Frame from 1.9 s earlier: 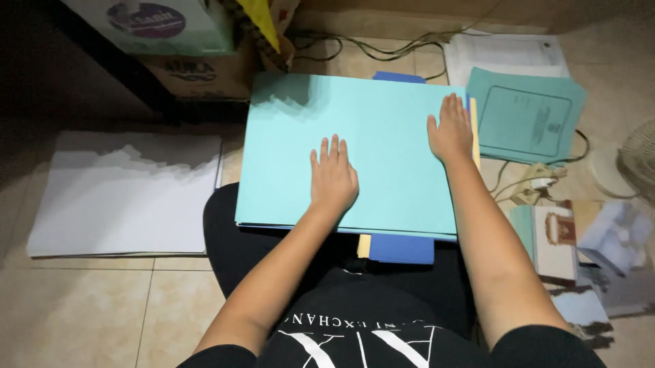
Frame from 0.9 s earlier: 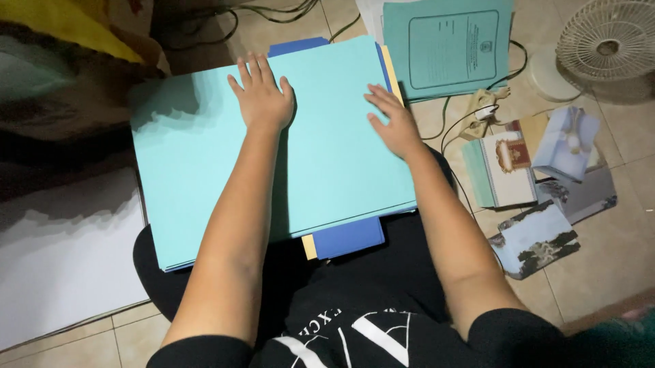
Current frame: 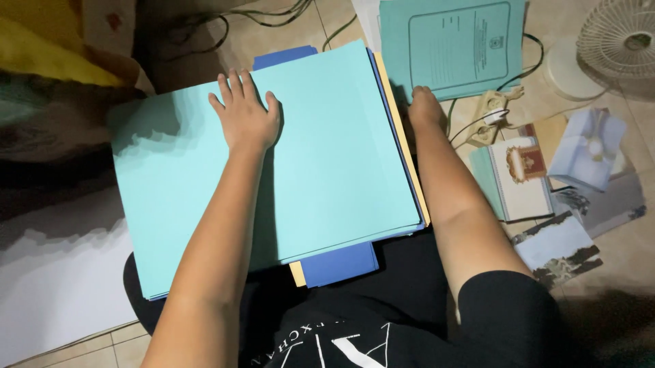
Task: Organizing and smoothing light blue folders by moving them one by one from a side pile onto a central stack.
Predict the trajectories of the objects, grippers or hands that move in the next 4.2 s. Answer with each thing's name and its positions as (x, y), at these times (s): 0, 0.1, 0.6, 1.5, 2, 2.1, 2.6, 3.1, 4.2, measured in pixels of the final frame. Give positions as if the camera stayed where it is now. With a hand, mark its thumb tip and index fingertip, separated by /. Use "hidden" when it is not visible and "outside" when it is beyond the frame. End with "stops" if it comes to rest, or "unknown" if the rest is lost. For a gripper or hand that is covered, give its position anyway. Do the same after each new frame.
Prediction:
light blue printed folder: (453, 47) (454, 44) (454, 43) (454, 44) (476, 31) (473, 31) (331, 118) (316, 162) (314, 165)
left hand: (268, 93)/(243, 72) (270, 93)/(246, 74) (269, 92)/(244, 73) (263, 91)/(238, 71) (265, 92)/(243, 74) (259, 95)/(242, 76) (241, 186)/(239, 163) (259, 205)/(250, 170) (263, 208)/(254, 170)
right hand: (427, 109)/(414, 98) (418, 107)/(414, 103) (417, 97)/(415, 96) (437, 85)/(435, 87) (439, 95)/(447, 96) (431, 123)/(436, 119) (396, 196)/(388, 163) (391, 206)/(388, 165) (380, 216)/(386, 177)

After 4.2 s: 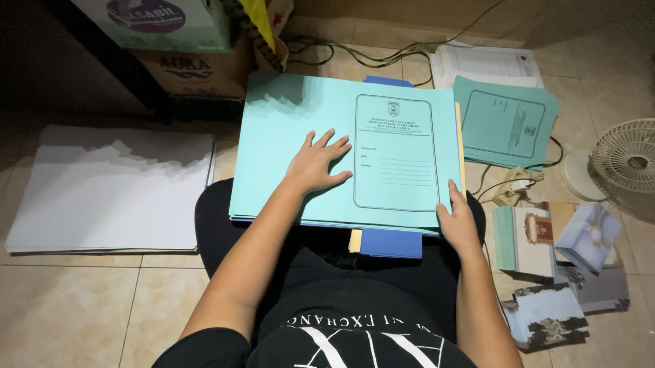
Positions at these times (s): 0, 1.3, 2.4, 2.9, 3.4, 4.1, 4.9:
light blue printed folder: (399, 155) (397, 151) (350, 153) stops
left hand: (351, 173)/(351, 145) (350, 172)/(351, 146) (318, 133)/(313, 115) (333, 138)/(333, 122) (329, 136)/(330, 120) stops
right hand: (440, 207)/(451, 181) (451, 180)/(436, 170) (336, 190)/(343, 164) (338, 138)/(345, 116) (338, 139)/(348, 119) (338, 97)/(349, 80) (335, 159)/(344, 133)

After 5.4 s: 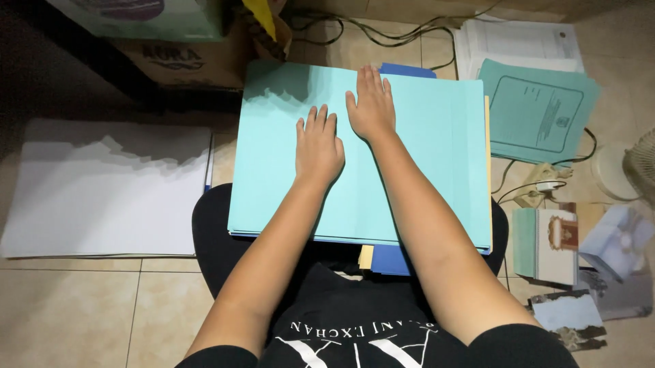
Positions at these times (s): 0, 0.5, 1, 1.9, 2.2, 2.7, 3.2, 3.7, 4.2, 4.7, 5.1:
left hand: (333, 137)/(333, 116) (336, 135)/(334, 115) (360, 149)/(361, 128) (346, 134)/(345, 116) (341, 133)/(338, 114) (348, 140)/(346, 119) (343, 136)/(341, 117) (336, 142)/(339, 119) stops
right hand: (350, 92)/(362, 68) (343, 199)/(345, 167) (412, 192)/(437, 169) (440, 105)/(458, 82) (434, 164)/(452, 143) (429, 136)/(453, 116) (415, 108)/(441, 85) (350, 143)/(355, 113) (350, 99)/(358, 73) (345, 161)/(354, 130) (341, 133)/(354, 105)

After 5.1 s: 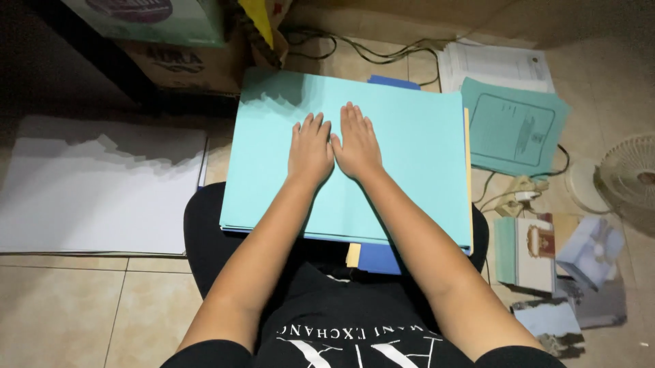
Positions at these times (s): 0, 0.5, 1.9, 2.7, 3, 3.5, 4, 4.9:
left hand: (329, 141)/(329, 124) (325, 138)/(327, 121) (363, 99)/(356, 81) (359, 151)/(355, 129) (360, 149)/(356, 128) (360, 145)/(353, 122) (360, 120)/(353, 99) (357, 116)/(354, 97)
right hand: (331, 134)/(344, 110) (333, 115)/(346, 93) (390, 149)/(409, 130) (413, 173)/(438, 155) (422, 140)/(445, 123) (421, 135)/(437, 116) (419, 181)/(439, 160) (409, 109)/(431, 97)

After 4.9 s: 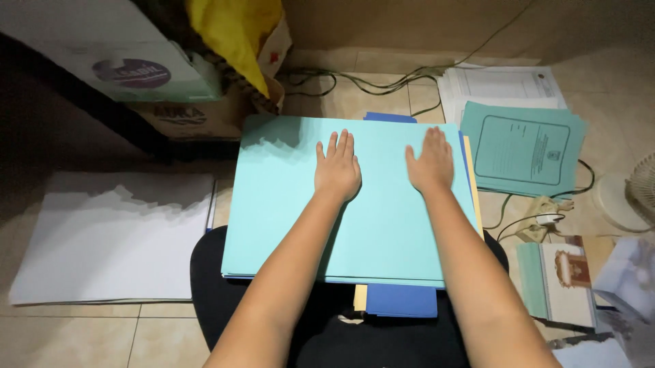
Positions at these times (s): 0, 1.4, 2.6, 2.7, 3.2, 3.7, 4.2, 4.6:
light blue printed folder: (521, 149) (521, 149) (518, 150) (519, 150) (526, 146) (420, 163) (408, 197) (409, 205)
left hand: (354, 158)/(351, 138) (351, 157)/(344, 136) (351, 154)/(344, 134) (351, 153)/(344, 133) (352, 156)/(345, 135) (344, 163)/(351, 154) (352, 230)/(356, 210) (354, 228)/(350, 200)
right hand: (407, 146)/(430, 132) (492, 225)/(484, 216) (470, 180)/(468, 179) (470, 179)/(468, 179) (505, 163)/(501, 163) (482, 252)/(470, 234) (449, 250)/(465, 222) (460, 257)/(470, 225)

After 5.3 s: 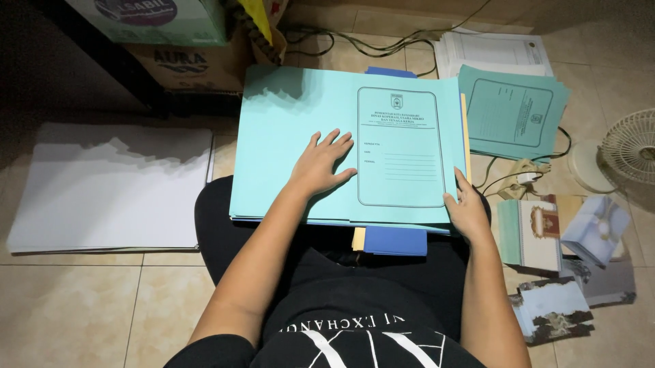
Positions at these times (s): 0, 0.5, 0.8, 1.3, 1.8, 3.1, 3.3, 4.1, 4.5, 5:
light blue printed folder: (405, 149) (405, 148) (405, 148) (404, 147) (404, 140) (351, 147) stops
left hand: (355, 171)/(352, 142) (356, 169)/(352, 141) (356, 169)/(352, 141) (356, 169)/(352, 142) (353, 163)/(352, 141) (332, 132)/(329, 115) stops
right hand: (446, 195)/(457, 168) (449, 194)/(456, 170) (447, 195)/(457, 172) (434, 192)/(451, 169) (444, 160)/(427, 145) (339, 167)/(346, 140) (339, 111)/(349, 87) (337, 164)/(346, 137) (338, 107)/(349, 85) (397, 126)/(413, 111)

